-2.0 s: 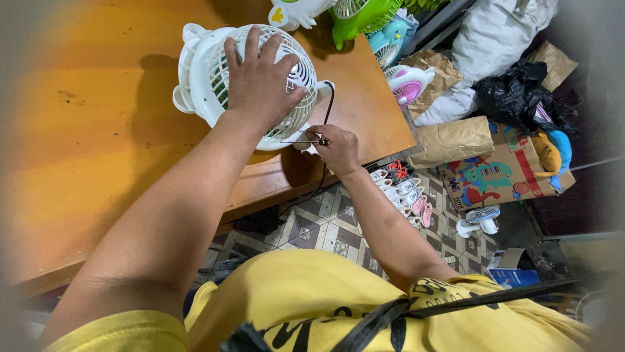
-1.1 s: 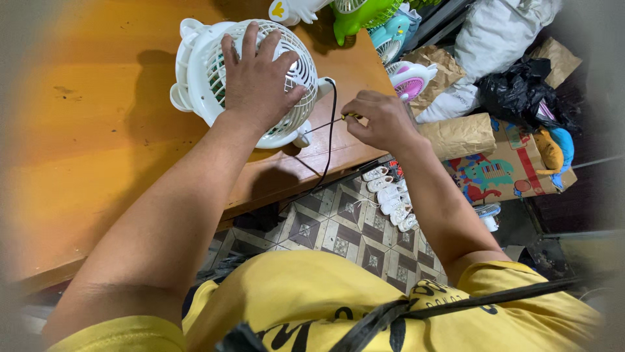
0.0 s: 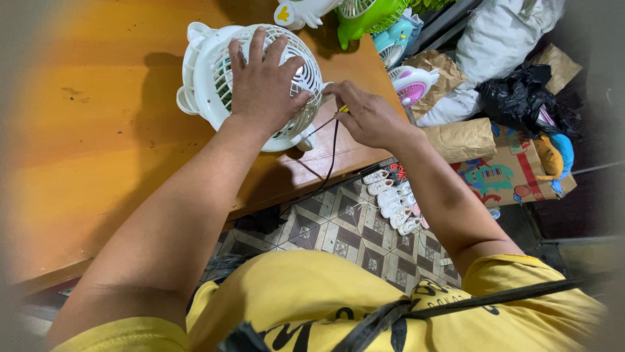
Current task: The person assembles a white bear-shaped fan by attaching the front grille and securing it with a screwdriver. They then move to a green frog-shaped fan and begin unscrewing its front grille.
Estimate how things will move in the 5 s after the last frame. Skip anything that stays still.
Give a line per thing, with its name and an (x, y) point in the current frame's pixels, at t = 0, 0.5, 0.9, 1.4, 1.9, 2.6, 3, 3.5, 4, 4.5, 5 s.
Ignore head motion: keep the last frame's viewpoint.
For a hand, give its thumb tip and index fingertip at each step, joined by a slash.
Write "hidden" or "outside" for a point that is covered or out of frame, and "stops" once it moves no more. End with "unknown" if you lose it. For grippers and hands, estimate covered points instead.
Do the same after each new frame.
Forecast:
yellow-handled screwdriver: (335, 116) (335, 117) (332, 120) (333, 122) (333, 120) (370, 104) (343, 106) (317, 109) hidden hidden hidden
pink dustpan: hidden hidden hidden hidden hidden hidden hidden hidden outside (44, 85) (101, 121)
left hand: (307, 97)/(298, 62) (305, 98)/(300, 62) (304, 99)/(300, 63) (306, 96)/(299, 63) (302, 97)/(299, 62) (297, 97)/(303, 70) (266, 123)/(229, 64) (200, 116)/(194, 97) (140, 102)/(127, 86) (137, 150)/(121, 131) (159, 171)/(162, 159)
right hand: (336, 115)/(324, 90) (332, 116)/(317, 84) (334, 118)/(317, 81) (332, 118)/(318, 87) (329, 115)/(318, 81) (371, 94)/(380, 65) (340, 100)/(339, 80) (297, 108)/(310, 94) (253, 85)/(255, 75) (128, 94)/(113, 80) (139, 88)/(140, 80)

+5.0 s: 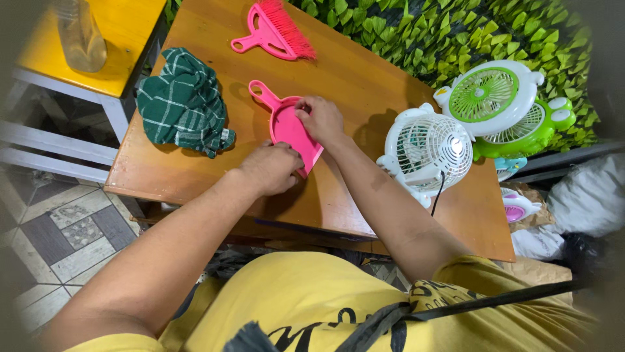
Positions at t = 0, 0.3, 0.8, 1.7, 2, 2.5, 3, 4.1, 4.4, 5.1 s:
white bear-shaped fan: (427, 153) (427, 153) (427, 153) (393, 140) (393, 142) (399, 138) (397, 140) stops
yellow-handled screwdriver: hidden hidden (378, 204) (418, 222) (429, 227) (466, 191) (438, 199) (413, 191) (419, 191) (418, 190)
pink dustpan: (293, 133) (301, 136) (306, 135) stops
left hand: (292, 180)/(296, 172) (302, 152)/(306, 139) (369, 154)/(366, 149) (394, 176)/(399, 161) (393, 178)/(399, 162) (438, 197)/(430, 194) (422, 165)/(425, 146) (413, 162)/(416, 150) (411, 168)/(416, 151) (412, 160)/(415, 151)
right hand: (296, 113)/(299, 107) (300, 111)/(301, 112) (377, 154)/(370, 153) (387, 195)/(389, 191) (384, 195)/(386, 191) (492, 192)/(512, 181) (443, 196)/(447, 196) (416, 188)/(423, 185) (422, 188)/(419, 179) (415, 188)/(419, 168)

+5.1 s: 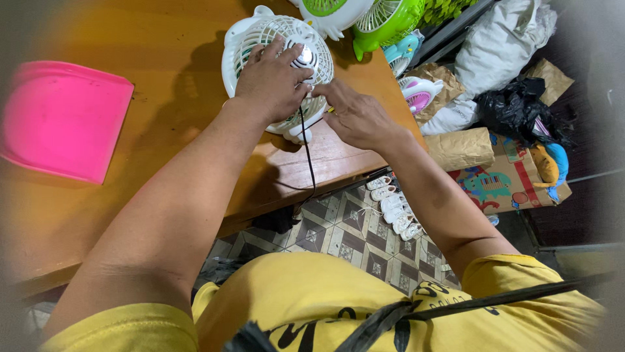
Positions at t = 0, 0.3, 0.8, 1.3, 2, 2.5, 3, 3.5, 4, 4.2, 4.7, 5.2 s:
white bear-shaped fan: (277, 72) (277, 74) (279, 75) (277, 74) (276, 73) (277, 72) (283, 75) (295, 93) (295, 93) (295, 93) (295, 93) (237, 86)
yellow-handled screwdriver: (323, 117) (325, 113) (322, 116) (317, 117) (324, 116) (329, 113) (333, 114) (349, 70) (207, 120) (217, 120) (302, 98) (345, 85)
pink dustpan: (65, 119) (65, 119) (65, 119) (65, 119) (65, 119) (65, 119) (65, 119) (65, 119) (81, 129) (78, 130) outside outside
left hand: (307, 87)/(310, 75) (305, 87)/(310, 75) (301, 85)/(310, 78) (299, 87)/(309, 77) (298, 89)/(309, 75) (300, 91)/(310, 74) (310, 101)/(316, 81) (127, 92)/(130, 93) (93, 118)/(91, 109) (95, 118)/(91, 113) (266, 81)/(265, 39) (292, 62)/(283, 22)
right hand: (320, 116)/(314, 94) (323, 112)/(315, 87) (323, 113)/(315, 93) (321, 117)/(323, 105) (324, 118)/(332, 102) (322, 116)/(332, 107) (326, 118)/(338, 108) (341, 66)/(352, 68) (221, 121)/(224, 116) (229, 125)/(225, 111) (273, 87)/(274, 78) (326, 77)/(329, 73)

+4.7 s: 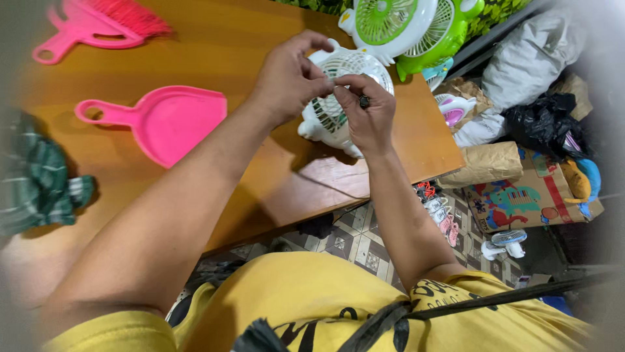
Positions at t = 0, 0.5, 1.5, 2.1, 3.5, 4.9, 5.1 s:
white bear-shaped fan: (347, 98) (293, 92) (273, 88) (268, 89) stops
yellow-handled screwdriver: (363, 101) (392, 91) (351, 109) (374, 94) (354, 88) (354, 90) (353, 94)
left hand: (332, 85)/(333, 48) (348, 69)/(342, 34) (328, 76)/(316, 42) (326, 78)/(313, 43) (326, 79)/(312, 46) stops
right hand: (337, 91)/(338, 83) (373, 84)/(376, 80) (340, 107)/(343, 97) (384, 92)/(382, 89) (355, 80)/(366, 79) (355, 84)/(345, 54) (352, 87)/(345, 54)

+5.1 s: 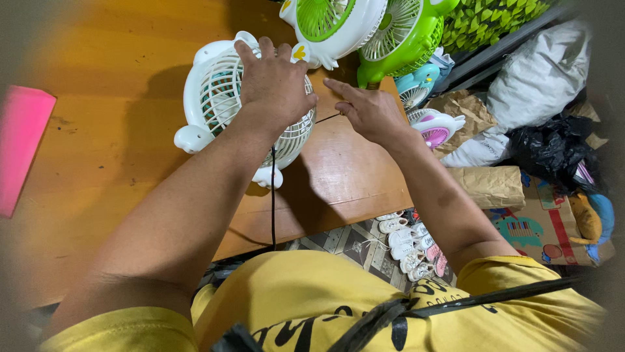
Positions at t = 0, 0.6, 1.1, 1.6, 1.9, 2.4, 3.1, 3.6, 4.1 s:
white bear-shaped fan: (249, 108) (250, 107) (250, 106) (250, 107) (251, 108) (248, 106) (270, 114) (277, 131) (297, 148)
yellow-handled screwdriver: (338, 114) (342, 111) (343, 112) (338, 115) (340, 110) (366, 101) (356, 126) stops
left hand: (311, 100)/(296, 70) (309, 103)/(300, 72) (310, 100)/(297, 72) (312, 101)/(296, 74) (311, 101)/(299, 74) (308, 96)/(295, 62) (254, 45)/(226, 13) (254, 84)/(238, 94) (252, 110)/(261, 129)
right hand: (338, 107)/(331, 74) (340, 110)/(327, 79) (341, 110)/(330, 72) (338, 108)/(333, 64) (339, 111)/(334, 58) (371, 87)/(375, 69) (335, 151)/(331, 130) (351, 156)/(345, 153) (376, 121)/(377, 109)

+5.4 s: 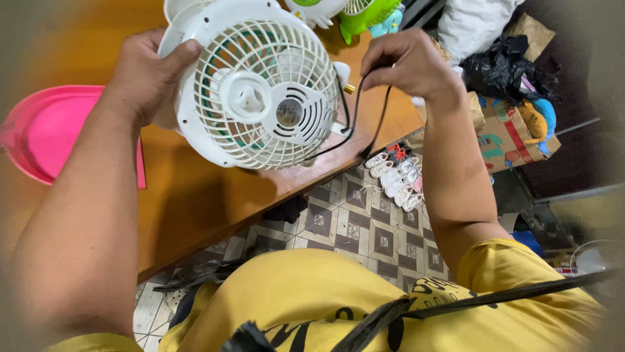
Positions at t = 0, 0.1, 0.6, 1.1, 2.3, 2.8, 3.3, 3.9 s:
white bear-shaped fan: (259, 86) (260, 89) (242, 89) (295, 80) (264, 58) (188, 53) (45, 89) outside
left hand: (196, 46)/(197, 42) (196, 45)/(201, 45) (175, 48)/(184, 57) (215, 43)/(236, 54) (226, 38)/(204, 16) (153, 62)/(110, 22) outside outside
right hand: (365, 82)/(367, 72) (368, 68)/(371, 60) (445, 51)/(443, 49) (352, 57)/(349, 61) (314, 103)/(302, 90) (270, 46)/(226, 62) (116, 17)/(44, 10) (26, 58)/outside

